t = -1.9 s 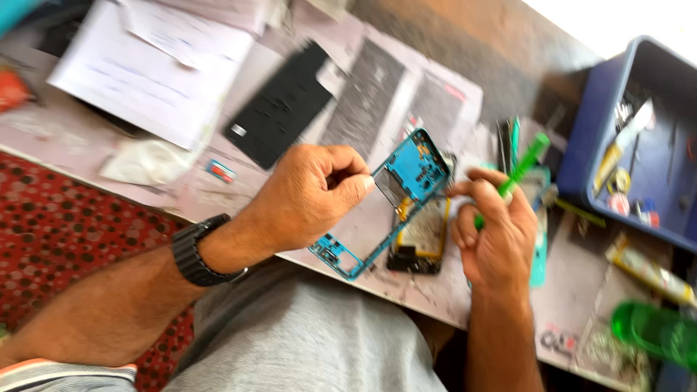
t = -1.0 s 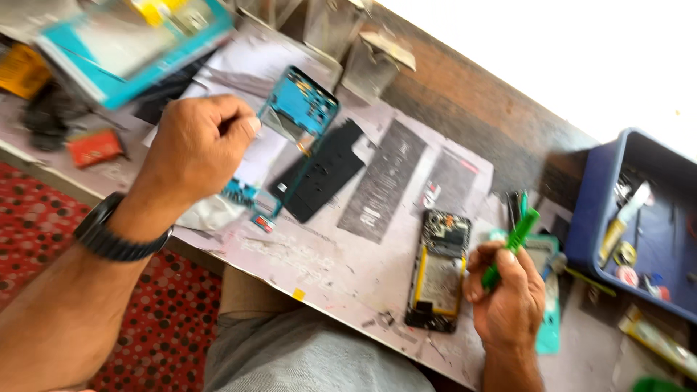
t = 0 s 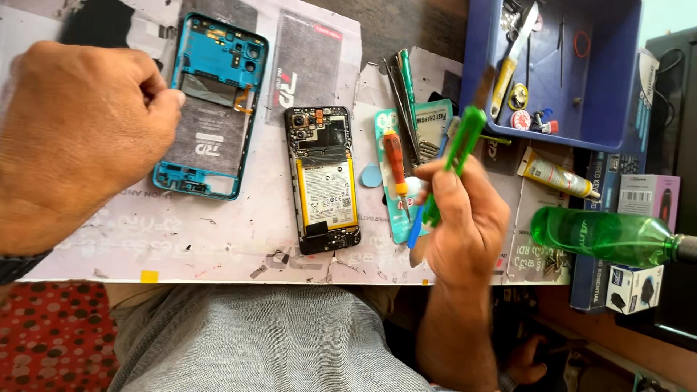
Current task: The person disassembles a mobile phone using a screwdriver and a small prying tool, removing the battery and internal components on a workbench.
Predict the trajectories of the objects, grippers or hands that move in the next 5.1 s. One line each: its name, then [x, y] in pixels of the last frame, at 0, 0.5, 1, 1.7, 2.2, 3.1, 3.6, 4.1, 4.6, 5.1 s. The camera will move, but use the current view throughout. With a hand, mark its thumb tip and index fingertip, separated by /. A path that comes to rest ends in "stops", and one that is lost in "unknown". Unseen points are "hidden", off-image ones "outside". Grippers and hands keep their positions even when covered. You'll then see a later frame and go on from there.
blue phone mid-frame: [211, 107] [213, 125] stops
green utility knife: [454, 161] [448, 219] [454, 232] [426, 220] stops
opened phone with exposed battery: [322, 180] [322, 180] [322, 180] [318, 184] [323, 182] [330, 187] [328, 190] stops
left hand: [177, 93]/[158, 98] [298, 252]/[292, 219] [329, 274]/[337, 236] [298, 267]/[288, 226] [294, 264]/[287, 219] [243, 206]/[249, 173] [303, 210]/[326, 207] [308, 220]/[324, 202] [313, 213]/[327, 195] [312, 214]/[326, 196]
right hand: [445, 173]/[424, 174] [441, 240]/[464, 217] [441, 249]/[458, 234] [331, 247]/[343, 214] [347, 235]/[372, 190] [362, 220]/[354, 205] [363, 226]/[354, 213] [363, 230]/[355, 216] [357, 239]/[365, 218] [319, 253]/[313, 228]

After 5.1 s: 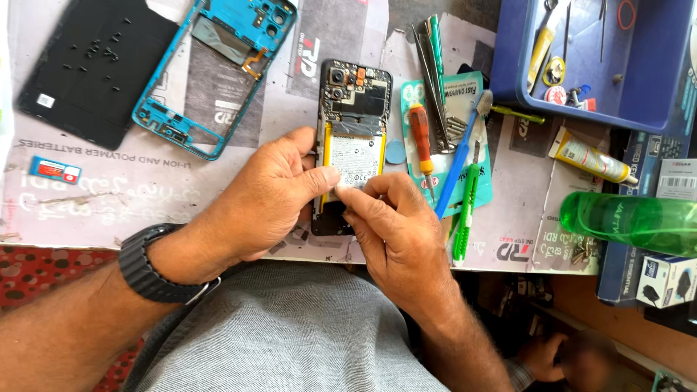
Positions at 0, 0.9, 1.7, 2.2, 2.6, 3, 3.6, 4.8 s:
opened phone with exposed battery: [352, 148] [358, 152] [369, 169] [358, 173] [349, 154] [312, 150] [320, 178] [339, 153]
orange and yellow screwdriver: [421, 142] [421, 142] [421, 142] [421, 142] [421, 142] [421, 142] [421, 142] [455, 218]
left hand: [339, 171]/[353, 151] [338, 187]/[362, 152] [343, 200]/[374, 165] [339, 199]/[368, 166] [335, 179]/[348, 161] [296, 170]/[274, 147] [306, 192]/[278, 159] [314, 239]/[319, 205]
right hand: [346, 214]/[341, 186] [344, 222]/[344, 198] [410, 148]/[419, 107] [427, 186]/[445, 150] [510, 216]/[540, 190] [496, 211]/[528, 189] [436, 211]/[460, 185] [438, 221]/[474, 201]

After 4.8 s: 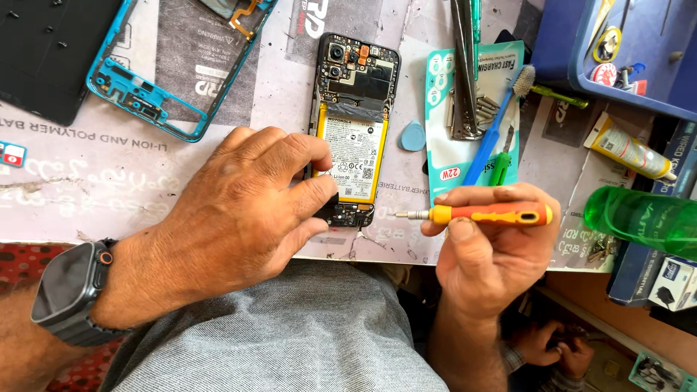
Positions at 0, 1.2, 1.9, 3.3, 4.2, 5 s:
orange and yellow screwdriver: [482, 215] [438, 215] [447, 214] [465, 221] [482, 229] [483, 228]
left hand: [320, 228]/[328, 191] [304, 256]/[315, 223] [324, 210]/[340, 178] [320, 204]/[335, 171] stops
right hand: [462, 216]/[506, 196] [417, 222]/[489, 194] [425, 219]/[497, 198] [449, 221]/[519, 207] [466, 227]/[532, 213] [470, 226]/[532, 213]

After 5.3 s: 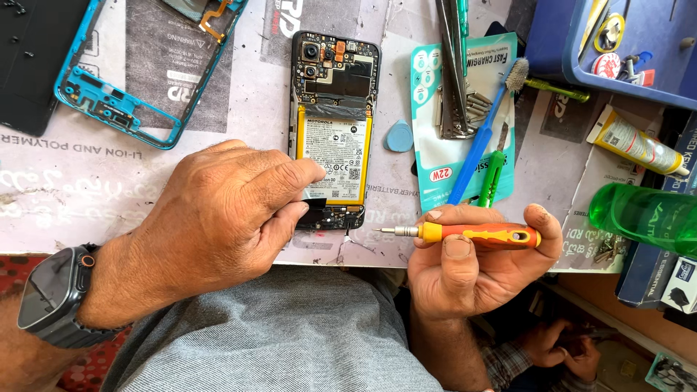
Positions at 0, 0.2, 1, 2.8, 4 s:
orange and yellow screwdriver: [470, 234] [470, 234] [467, 232] [293, 180] [429, 219]
left hand: [298, 207]/[313, 177] [299, 207]/[314, 175] [298, 208]/[314, 175] [160, 216]/[150, 178] [280, 203]/[296, 170]
right hand: [461, 229]/[528, 214] [460, 229]/[527, 214] [459, 228]/[524, 212] [303, 198]/[358, 139] [418, 212]/[492, 205]

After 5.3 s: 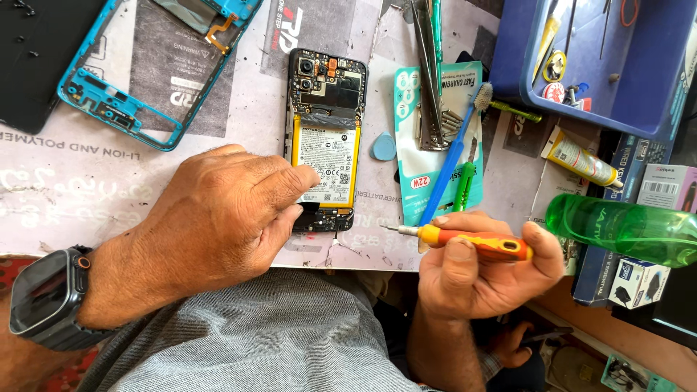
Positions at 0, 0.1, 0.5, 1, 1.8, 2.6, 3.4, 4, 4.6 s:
orange and yellow screwdriver: [466, 241] [460, 240] [436, 241] [400, 234] [419, 233] [431, 234] [419, 234] [413, 232] [408, 230]
right hand: [466, 238]/[529, 231] [457, 237]/[518, 232] [430, 237]/[488, 227] [391, 232]/[448, 221] [413, 231]/[471, 223] [428, 230]/[489, 224] [413, 232]/[471, 222] [407, 231]/[464, 219] [399, 231]/[456, 218]

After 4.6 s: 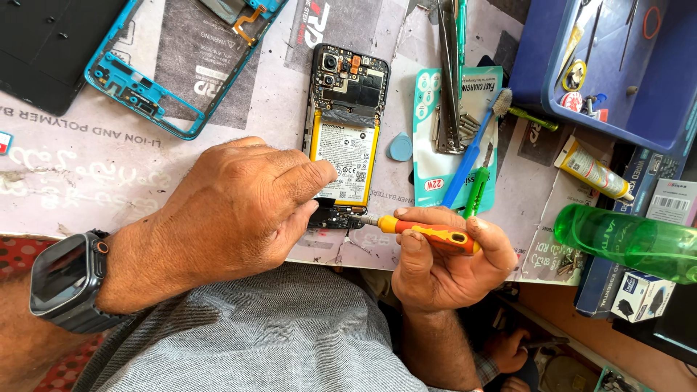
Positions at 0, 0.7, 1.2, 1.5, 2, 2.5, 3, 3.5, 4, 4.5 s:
orange and yellow screwdriver: [425, 232] [421, 230] [414, 231] [424, 230] [434, 227] [437, 231] stops
right hand: [415, 232]/[476, 222] [412, 230]/[472, 219] [408, 229]/[461, 220] [418, 229]/[476, 221] [428, 224]/[485, 220] [433, 226]/[490, 221] stops

